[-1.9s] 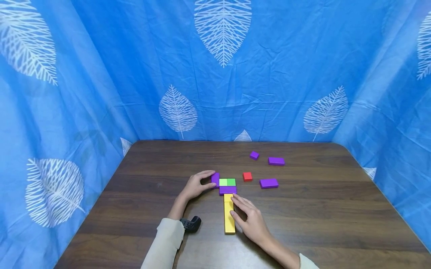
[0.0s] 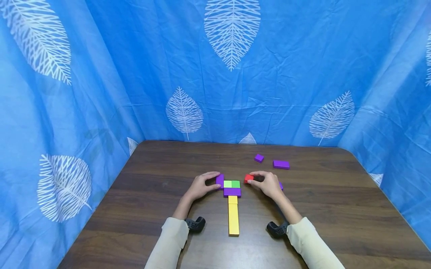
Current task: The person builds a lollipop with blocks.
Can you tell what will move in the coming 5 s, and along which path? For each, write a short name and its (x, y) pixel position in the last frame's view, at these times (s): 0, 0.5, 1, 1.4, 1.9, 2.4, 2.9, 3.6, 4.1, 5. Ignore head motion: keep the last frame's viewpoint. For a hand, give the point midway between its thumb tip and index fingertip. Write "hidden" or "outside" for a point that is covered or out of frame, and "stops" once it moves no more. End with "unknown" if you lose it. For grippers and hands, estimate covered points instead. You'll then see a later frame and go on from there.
red square block: (249, 179) (236, 172) (231, 175) (230, 176) stops
small purple square block: (259, 158) (259, 158) (259, 158) (259, 158) (259, 158) (259, 158) (259, 158) (259, 158) (260, 158) (244, 165)
right hand: (251, 178) (238, 171) (233, 174) (232, 176) (231, 176) (231, 176) (234, 174) (257, 151) (262, 156) (246, 163)

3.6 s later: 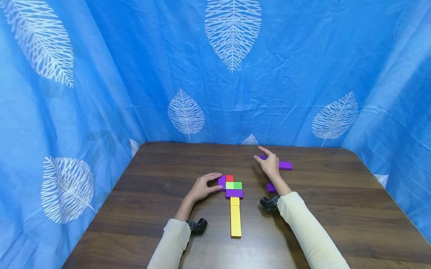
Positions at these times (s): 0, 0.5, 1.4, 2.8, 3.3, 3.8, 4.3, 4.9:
small purple square block: (262, 158) (262, 159) (245, 166) (237, 178) stops
right hand: (258, 152) (264, 157) (248, 164) (238, 178) (238, 178) unknown

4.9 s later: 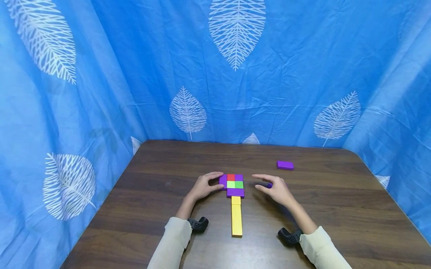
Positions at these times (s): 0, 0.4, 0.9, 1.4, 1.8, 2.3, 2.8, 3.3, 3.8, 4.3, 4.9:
purple rectangular block: (271, 186) (271, 186) (277, 187) (274, 188) (266, 188) (256, 180) (242, 168) (238, 169) (237, 171) stops
right hand: (256, 181) (275, 181) (281, 185) (278, 188) (269, 188) (259, 180) (245, 168) (241, 169) stops

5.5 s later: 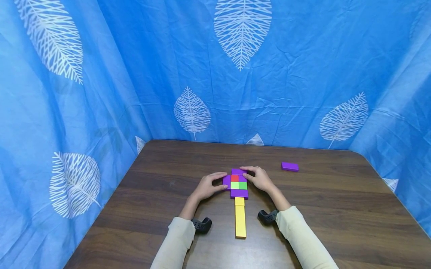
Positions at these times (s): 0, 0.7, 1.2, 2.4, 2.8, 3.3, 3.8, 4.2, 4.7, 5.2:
purple rectangular block: (290, 167) (290, 167) (290, 167) (274, 174) (265, 179) (260, 181) (260, 181) (260, 181) (257, 183) (255, 183)
right hand: (243, 171) (274, 164) (298, 163) (282, 177) (271, 181) (266, 186) (264, 181) (262, 180) (259, 183) (256, 184)

